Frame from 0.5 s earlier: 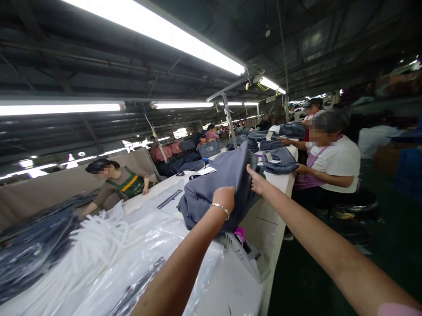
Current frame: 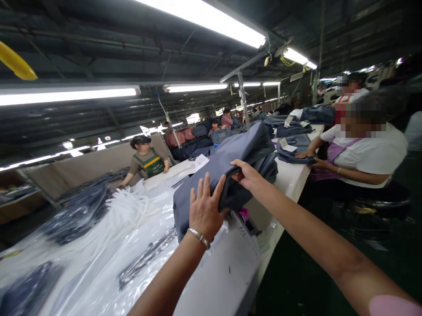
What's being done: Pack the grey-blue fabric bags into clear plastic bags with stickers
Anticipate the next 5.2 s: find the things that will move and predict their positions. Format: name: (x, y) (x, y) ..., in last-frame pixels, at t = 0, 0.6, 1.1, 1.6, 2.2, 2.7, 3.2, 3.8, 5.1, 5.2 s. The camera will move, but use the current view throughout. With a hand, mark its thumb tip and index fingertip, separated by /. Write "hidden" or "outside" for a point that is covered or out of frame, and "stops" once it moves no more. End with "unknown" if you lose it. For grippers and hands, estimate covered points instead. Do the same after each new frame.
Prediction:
grey-blue fabric bag: (223, 176) outside outside outside stops
left hand: (225, 207)/(222, 178) outside outside outside (139, 308)/(113, 296) outside outside outside outside outside
right hand: (231, 164)/(236, 164) outside outside (168, 300)/(164, 277) (171, 305)/(163, 290) (174, 301)/(166, 294) (182, 255)/(181, 239) (188, 295)/(183, 280) outside outside

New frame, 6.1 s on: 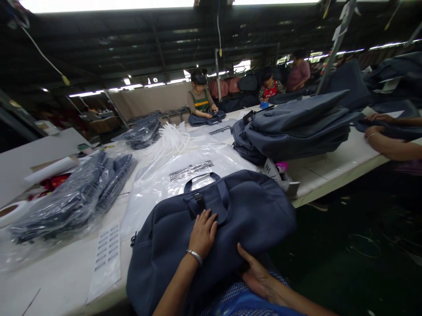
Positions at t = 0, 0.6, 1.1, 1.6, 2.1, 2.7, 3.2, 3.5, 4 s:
grey-blue fabric bag: (212, 233) (213, 197) (120, 180) (197, 213) (191, 215) (195, 209) stops
left hand: (215, 223)/(216, 214) (199, 192)/(202, 184) unknown
right hand: (240, 244)/(231, 241) (226, 210)/(222, 197) (162, 209)/(152, 198) (189, 244)/(180, 236) (196, 176)/(198, 171) (190, 214)/(183, 206) (196, 213)/(186, 213) (195, 213)/(186, 213) (195, 218)/(188, 217)

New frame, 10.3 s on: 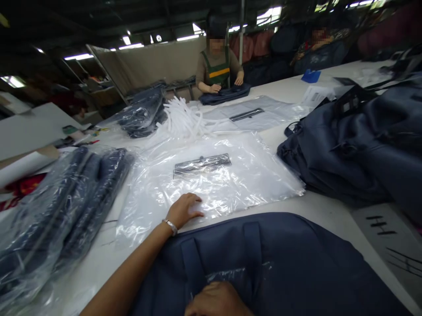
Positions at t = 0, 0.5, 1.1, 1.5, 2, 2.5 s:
left hand: (202, 212)/(200, 203) (198, 195)/(198, 199) (189, 199)/(197, 191) (176, 203)/(185, 194) (117, 226)/(128, 215) unknown

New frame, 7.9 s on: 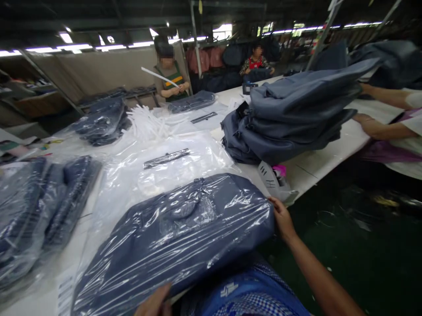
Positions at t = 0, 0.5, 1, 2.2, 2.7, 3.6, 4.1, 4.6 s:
grey-blue fabric bag: (181, 239) (178, 244) (182, 238) (172, 224) (171, 224) (188, 221) (180, 211) (166, 224)
clear plastic bag with printed label: (181, 235) (178, 242) (178, 234) (167, 221) (171, 227) (192, 227) (179, 226) (168, 235)
right hand: (269, 203)/(267, 198) (268, 201)/(265, 198) (262, 192)/(259, 187) (221, 183)/(218, 186) (240, 256)/(234, 261) (168, 266)/(162, 275) (146, 271)/(146, 268) (236, 220)/(232, 216)

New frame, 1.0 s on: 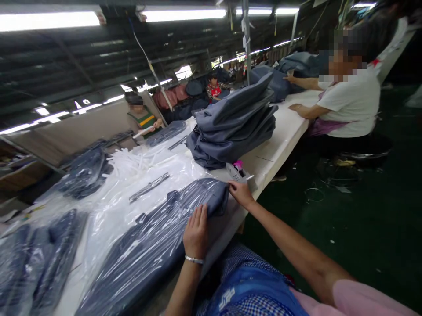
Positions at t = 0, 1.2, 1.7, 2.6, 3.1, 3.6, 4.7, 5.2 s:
grey-blue fabric bag: (158, 241) (148, 232) (154, 237) (169, 231) (163, 225) (148, 238) (150, 233) (154, 231)
clear plastic bag with printed label: (158, 241) (147, 233) (154, 240) (177, 236) (163, 239) (151, 247) (156, 238) (163, 238)
left hand: (203, 221)/(206, 205) (184, 195)/(181, 179) (210, 214)/(208, 196) outside unknown
right hand: (227, 186)/(225, 183) (194, 191)/(194, 194) (216, 243)/(217, 253) (154, 273)/(153, 288) (136, 286)/(139, 288) (206, 215)/(206, 214) (222, 211)/(228, 189) (234, 209)/(233, 206)

